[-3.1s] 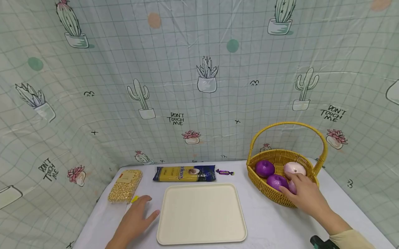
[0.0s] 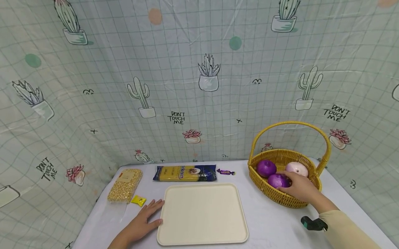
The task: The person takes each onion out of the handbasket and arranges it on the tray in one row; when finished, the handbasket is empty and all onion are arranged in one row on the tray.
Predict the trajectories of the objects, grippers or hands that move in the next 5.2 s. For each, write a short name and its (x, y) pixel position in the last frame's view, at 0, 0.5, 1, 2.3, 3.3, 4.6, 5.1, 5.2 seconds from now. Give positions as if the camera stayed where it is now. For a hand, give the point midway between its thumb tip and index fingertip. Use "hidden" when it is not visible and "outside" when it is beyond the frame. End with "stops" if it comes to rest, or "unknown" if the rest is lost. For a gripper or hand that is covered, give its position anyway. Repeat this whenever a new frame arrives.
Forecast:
purple onion: (278, 182) (279, 181) (282, 180) (275, 180) (255, 184) (218, 194) (204, 194) (203, 194)
right hand: (277, 180) (278, 179) (280, 178) (272, 179) (253, 182) (218, 193) (204, 192) (203, 192)

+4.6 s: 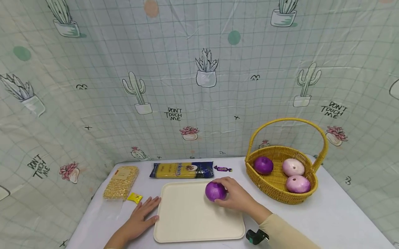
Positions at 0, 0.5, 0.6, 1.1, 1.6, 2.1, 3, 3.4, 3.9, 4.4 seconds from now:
purple onion: (216, 192) (202, 191) (200, 191) (191, 189) (181, 190) (176, 190) (173, 189) stops
right hand: (215, 190) (202, 189) (200, 190) (191, 188) (182, 189) (177, 188) (174, 186) (175, 186) (180, 186) (192, 185)

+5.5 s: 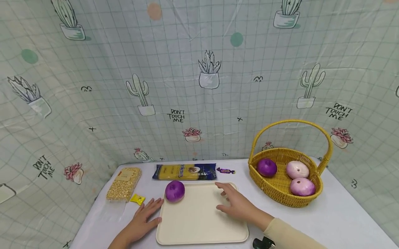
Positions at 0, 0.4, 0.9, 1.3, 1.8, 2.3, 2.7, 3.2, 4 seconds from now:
right hand: (217, 192) (230, 193) (242, 191) (252, 187) (264, 171) (269, 161) (270, 158) (268, 161) (264, 167)

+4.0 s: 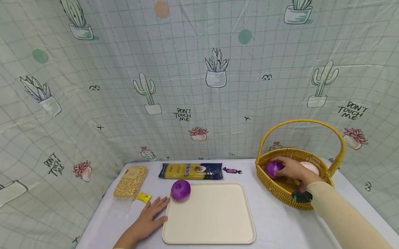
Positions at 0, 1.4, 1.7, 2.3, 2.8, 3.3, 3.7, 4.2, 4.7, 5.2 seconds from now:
purple onion: (275, 169) (279, 172) (280, 172) (281, 173) (274, 176) (262, 182) (249, 188) (235, 193) (222, 192) (211, 189)
right hand: (271, 167) (276, 169) (277, 170) (278, 172) (272, 175) (259, 181) (248, 187) (234, 191) (221, 191) (211, 187)

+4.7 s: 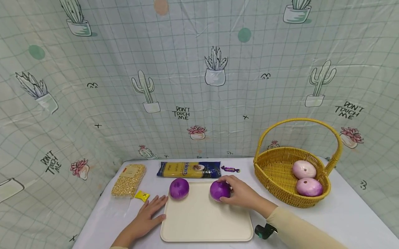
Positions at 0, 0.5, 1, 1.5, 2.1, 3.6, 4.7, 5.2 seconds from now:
purple onion: (220, 191) (209, 188) (201, 186) stops
right hand: (220, 189) (210, 186) (201, 184) (200, 184) (201, 184) (222, 184) (254, 184) (268, 183)

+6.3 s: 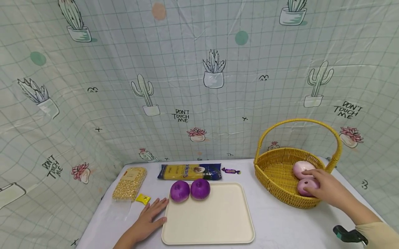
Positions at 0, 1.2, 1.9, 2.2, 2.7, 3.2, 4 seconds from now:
pale pink and purple onion: (308, 187) (302, 185) (298, 183) (297, 183) (295, 180) (289, 179) (279, 180)
right hand: (302, 180) (301, 183) (299, 179) (297, 179) (292, 177) (283, 176) (280, 176)

